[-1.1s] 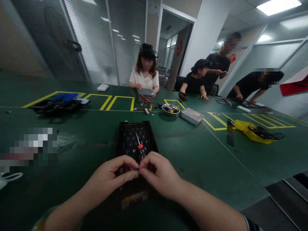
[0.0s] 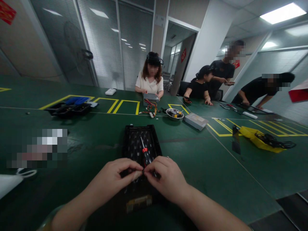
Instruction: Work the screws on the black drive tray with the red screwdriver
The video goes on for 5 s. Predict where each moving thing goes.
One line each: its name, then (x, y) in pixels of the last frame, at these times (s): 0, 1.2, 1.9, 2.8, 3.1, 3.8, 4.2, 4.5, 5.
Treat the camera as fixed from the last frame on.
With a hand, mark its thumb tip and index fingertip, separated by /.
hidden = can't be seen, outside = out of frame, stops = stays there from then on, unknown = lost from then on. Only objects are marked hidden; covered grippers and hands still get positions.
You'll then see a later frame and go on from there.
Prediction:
red and black screwdriver: (146, 153) (146, 153) (146, 156) hidden hidden (179, 146) (167, 162) (163, 163) (161, 166)
left hand: (140, 172)/(142, 171) (129, 179)/(131, 181) (125, 190)/(125, 194) (128, 193)/(124, 201) (127, 195)/(125, 200) (129, 191)/(128, 198) (129, 186)/(129, 198) stops
right hand: (147, 173)/(147, 172) (157, 164)/(143, 164) (153, 165)/(142, 165) unknown

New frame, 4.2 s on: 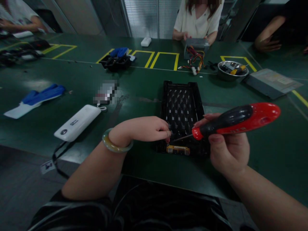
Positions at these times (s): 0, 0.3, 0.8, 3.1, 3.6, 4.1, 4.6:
red and black screwdriver: (229, 123) (218, 123) (215, 125) (179, 120) (212, 96) (209, 95) (206, 98)
left hand: (171, 135)/(169, 143) (171, 135)/(169, 143) (171, 136)/(168, 142) (172, 143)/(184, 139) (173, 141)/(169, 145) (177, 131)/(178, 132) (189, 137)/(188, 136)
right hand: (209, 135)/(205, 124) (202, 135)/(200, 118) (199, 137)/(196, 118) (160, 146)/(175, 124) (186, 109)/(200, 102) (196, 103)/(203, 97) (197, 111)/(200, 101)

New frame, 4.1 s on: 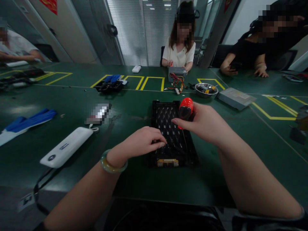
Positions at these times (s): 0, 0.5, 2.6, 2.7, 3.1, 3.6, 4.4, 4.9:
red and black screwdriver: (185, 114) (183, 116) hidden hidden hidden hidden (198, 111) (190, 120)
left hand: (165, 145)/(166, 146) (176, 149)/(176, 148) (177, 156)/(175, 158) (177, 156)/(175, 158) (177, 155)/(176, 155) (179, 154)/(179, 157) (177, 159)/(178, 158) (176, 160)/(177, 157)
right hand: (175, 120)/(181, 115) (177, 127)/(179, 118) unknown

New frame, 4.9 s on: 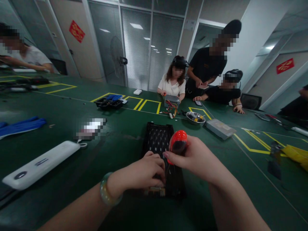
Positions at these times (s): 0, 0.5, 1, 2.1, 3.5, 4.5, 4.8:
red and black screwdriver: (177, 147) (173, 155) (171, 151) (174, 149) (175, 153) (177, 147) (181, 143)
right hand: (166, 155)/(171, 153) (163, 169)/(166, 162) (161, 166)/(165, 158) (163, 160)/(166, 157) (167, 167)/(166, 162) (165, 159)/(168, 153) (169, 150)/(174, 147)

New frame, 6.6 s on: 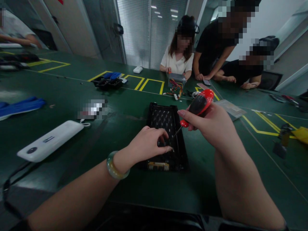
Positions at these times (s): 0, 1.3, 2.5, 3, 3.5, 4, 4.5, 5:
red and black screwdriver: (196, 109) (198, 109) (184, 113) (177, 116) (176, 118) (198, 117) (184, 124) (184, 126)
left hand: (172, 149)/(167, 139) (170, 142)/(168, 141) (169, 162)/(168, 163) (169, 161)/(168, 162) (169, 160)/(167, 159) (172, 160)/(171, 160) stops
right hand: (178, 111)/(187, 115) (179, 112)/(191, 113) (174, 122)/(181, 117) (171, 127)/(177, 120) (169, 128)/(177, 122) (180, 128)/(187, 127) (172, 135)/(178, 132) (171, 137)/(176, 134)

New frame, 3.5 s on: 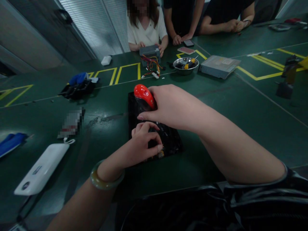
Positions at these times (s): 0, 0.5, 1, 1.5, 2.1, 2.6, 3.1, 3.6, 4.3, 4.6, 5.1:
red and black screwdriver: (145, 100) (154, 90) (148, 106) (149, 107) (147, 108) (144, 109) (152, 110) (147, 117) (154, 104) (152, 103) (150, 111)
left hand: (161, 146)/(160, 146) (162, 146)/(163, 145) (162, 145)/(162, 146) (161, 146)/(162, 146) (162, 151)/(162, 147) stops
right hand: (142, 116)/(149, 105) (136, 113)/(150, 109) (137, 125)/(147, 117) (138, 127)/(146, 120) (137, 126)/(147, 120) (129, 133)/(142, 124) (139, 135)/(150, 119) (135, 143)/(149, 127) (137, 128)/(149, 116) (135, 129)/(147, 118) (133, 134)/(148, 122)

